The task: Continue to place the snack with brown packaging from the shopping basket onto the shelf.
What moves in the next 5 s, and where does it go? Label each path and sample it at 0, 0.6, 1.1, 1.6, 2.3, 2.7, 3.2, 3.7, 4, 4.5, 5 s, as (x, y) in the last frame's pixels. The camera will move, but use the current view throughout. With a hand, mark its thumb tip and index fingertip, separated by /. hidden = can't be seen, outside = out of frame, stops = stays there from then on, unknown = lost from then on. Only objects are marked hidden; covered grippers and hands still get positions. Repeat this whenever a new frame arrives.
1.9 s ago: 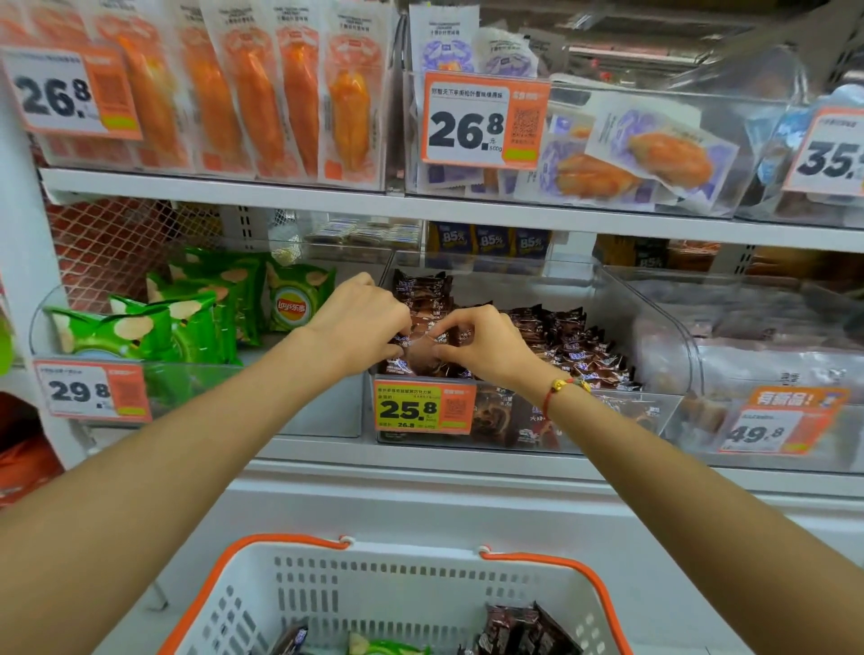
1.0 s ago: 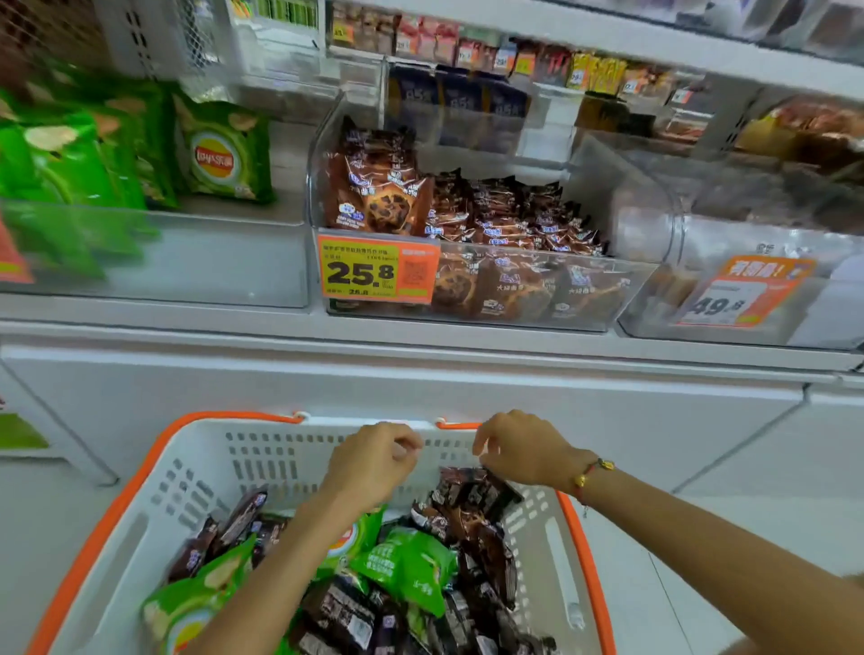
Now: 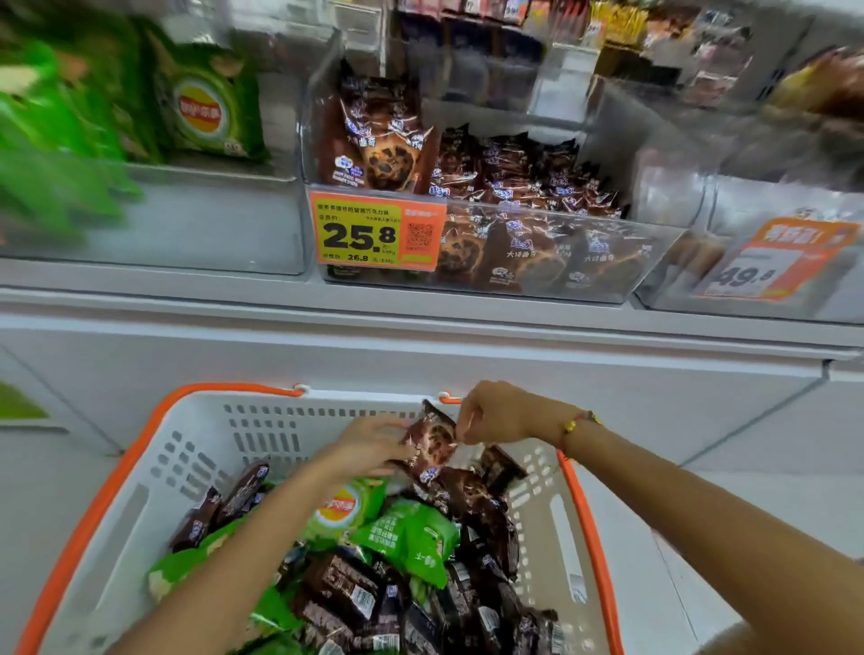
brown cookie packet: (429, 440) (417, 182) (384, 140) (376, 154) (368, 163) stops
brown cookie packet: hidden hidden hidden hidden hidden (456, 482) (449, 483) (437, 434) (458, 332) (432, 245) (475, 261)
green chip bag: (409, 537) (409, 537) (409, 537) (409, 537) (409, 537) (409, 537) (412, 557) (411, 572) (411, 572) (411, 572) hidden
left hand: (415, 454)/(416, 424) (403, 208)/(411, 165) (377, 135)/(389, 95) (352, 142)/(361, 133) (416, 364)/(430, 339) (397, 511)/(403, 500) (412, 538)/(429, 521) (417, 397)/(417, 401) (445, 306)/(446, 275) (417, 248)/(419, 226) (444, 232)/(451, 225)
right hand: (462, 429)/(458, 432) (442, 201)/(450, 180) (403, 170)/(417, 141) (387, 167)/(383, 145) (486, 391)/(469, 390) (469, 513)/(462, 499) (462, 509)/(457, 495) (449, 421)/(438, 409) (478, 308)/(466, 298) (489, 207)/(471, 257) (470, 253)/(470, 214)

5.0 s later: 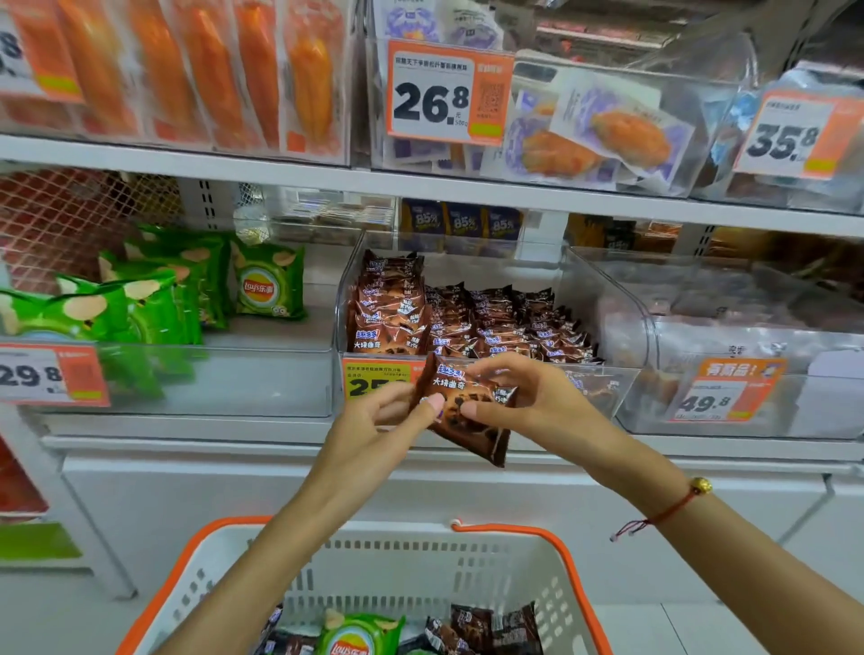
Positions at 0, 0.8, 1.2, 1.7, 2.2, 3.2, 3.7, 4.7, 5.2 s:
brown cookie packet: (467, 409) (452, 284) (448, 275) (436, 272) (446, 278) stops
brown cookie packet: hidden hidden hidden hidden hidden hidden outside (414, 517) (457, 334)
left hand: (441, 392)/(447, 385) (359, 265)/(353, 251) (358, 262)/(355, 253) (357, 262)/(358, 255) (354, 260)/(354, 255) outside outside (411, 519)/(402, 497) (381, 296)/(382, 282)
right hand: (462, 404)/(461, 374) (442, 280)/(443, 268) (439, 269)/(439, 257) (438, 275)/(431, 252) (457, 293)/(445, 265) outside outside (423, 515)/(427, 461) (462, 344)/(461, 315)

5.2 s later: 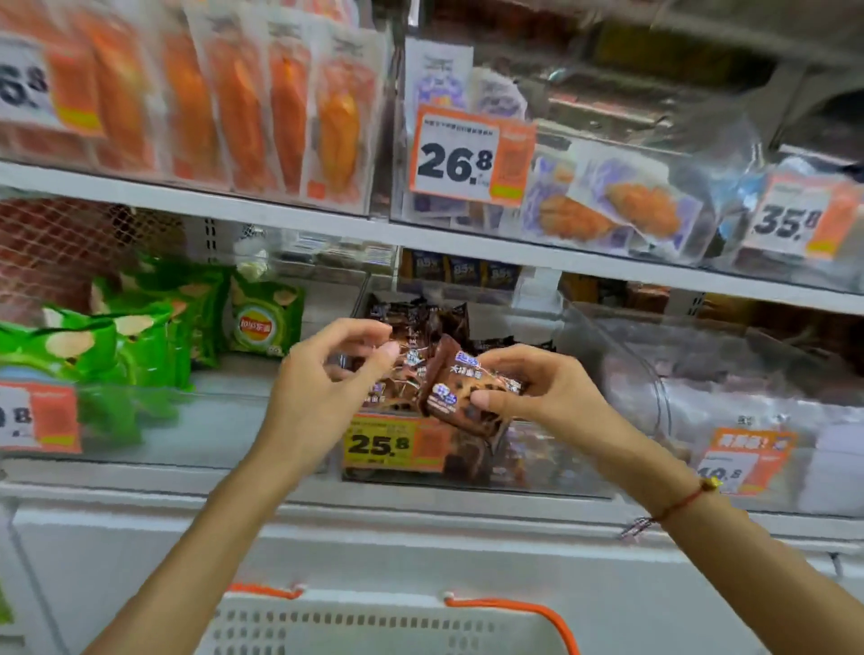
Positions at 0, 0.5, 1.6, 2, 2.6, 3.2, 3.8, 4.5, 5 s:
brown cookie packet: (470, 390) (453, 323) stops
brown cookie packet: hidden hidden hidden hidden hidden outside outside (407, 555) (486, 340)
left hand: (395, 348)/(397, 334) (368, 329)/(356, 306) (349, 335)/(350, 302) (357, 334)/(347, 300) (329, 629)/(354, 603) outside outside (374, 549)/(375, 542) (361, 333)/(356, 312)
right hand: (476, 402)/(476, 371) (445, 324)/(452, 306) (447, 332)/(437, 306) (467, 365)/(459, 338) outside/(410, 645) outside outside (411, 558)/(420, 524) (494, 338)/(502, 324)

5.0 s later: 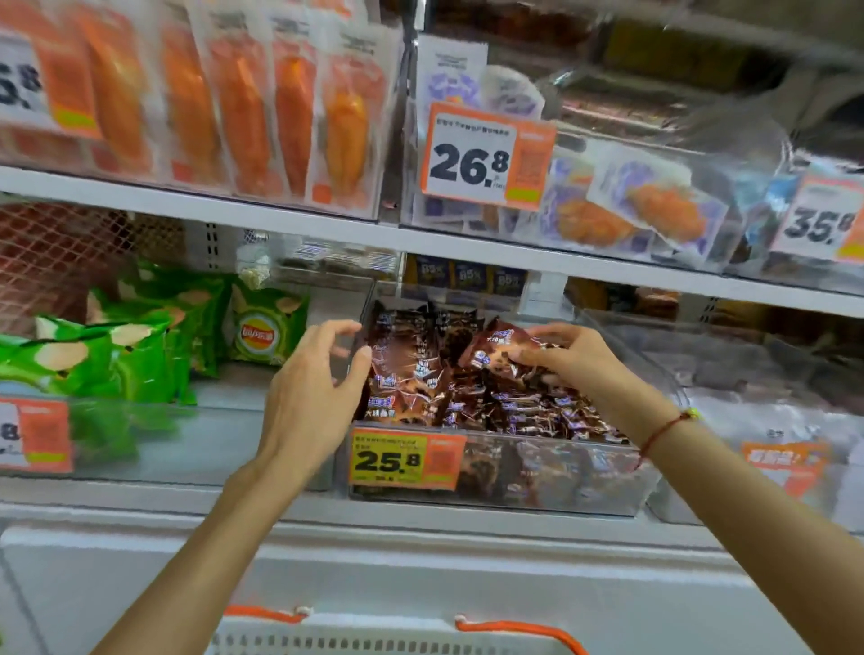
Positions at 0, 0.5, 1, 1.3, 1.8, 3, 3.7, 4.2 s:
brown cookie packet: (498, 351) (461, 333) (458, 338) stops
left hand: (368, 345)/(363, 323) (362, 349)/(360, 331) (363, 348)/(361, 331) (366, 346)/(360, 330) (379, 462)/(381, 445) outside outside (407, 653)/(406, 638)
right hand: (507, 350)/(514, 334) (458, 341)/(456, 317) (457, 346)/(445, 324) (470, 358)/(459, 324) (472, 539)/(461, 528) outside outside (432, 635)/(430, 644)

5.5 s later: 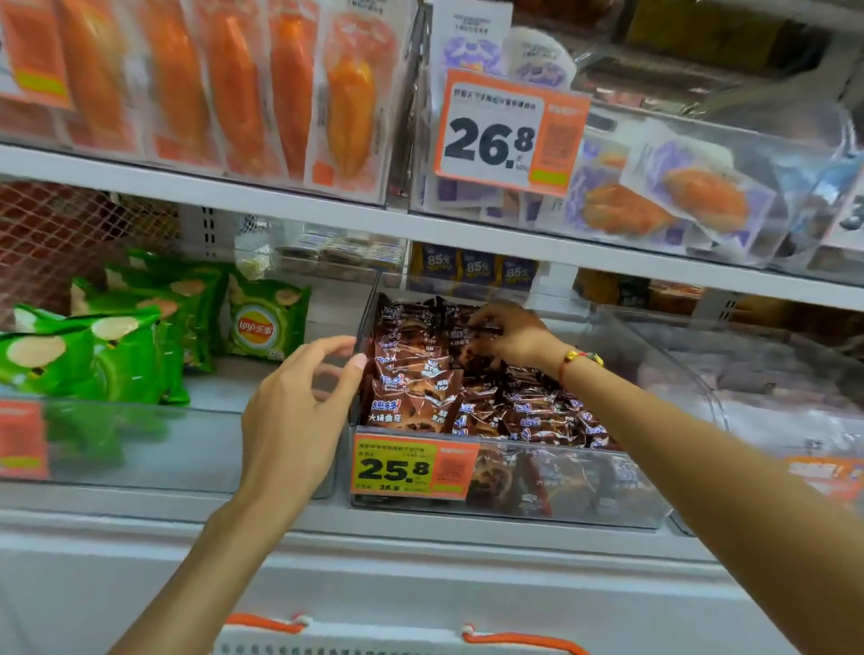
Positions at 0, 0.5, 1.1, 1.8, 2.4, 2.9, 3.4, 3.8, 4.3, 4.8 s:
brown cookie packet: outside outside outside outside outside outside outside outside (542, 372) (476, 342)
left hand: (359, 355)/(360, 340) (361, 356)/(360, 341) (361, 353)/(358, 339) outside outside outside outside (472, 625)/(471, 598) (384, 357)/(376, 332) (375, 367)/(361, 330)
right hand: (469, 344)/(468, 324) (474, 350)/(459, 320) (489, 363)/(473, 330) outside outside outside (485, 635)/(474, 649) outside/(477, 530) (536, 375)/(545, 350) (466, 357)/(470, 323)

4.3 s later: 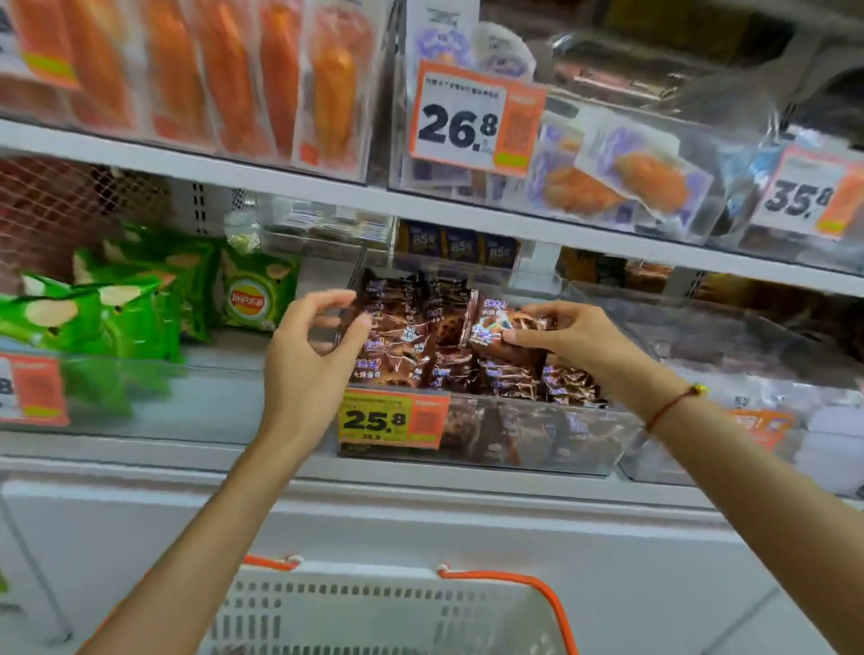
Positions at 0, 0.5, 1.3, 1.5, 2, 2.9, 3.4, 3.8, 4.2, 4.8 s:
brown cookie packet: (505, 330) (454, 311) (453, 316) stops
brown cookie packet: hidden hidden hidden hidden hidden outside (465, 575) (438, 516) (446, 471) (507, 314)
left hand: (366, 316)/(359, 293) (359, 326)/(347, 294) (359, 325)/(345, 293) (367, 341)/(354, 305) (381, 644)/(393, 621) outside (462, 608)/(453, 565) (422, 510)/(439, 508) (456, 476)/(459, 441) (388, 340)/(367, 292)
right hand: (503, 335)/(512, 314) (445, 323)/(448, 292) (461, 328)/(457, 285) (471, 359)/(466, 322) outside/(462, 653) outside (473, 538)/(479, 557) (446, 516)/(443, 508) (462, 481)/(453, 419) (498, 324)/(511, 294)

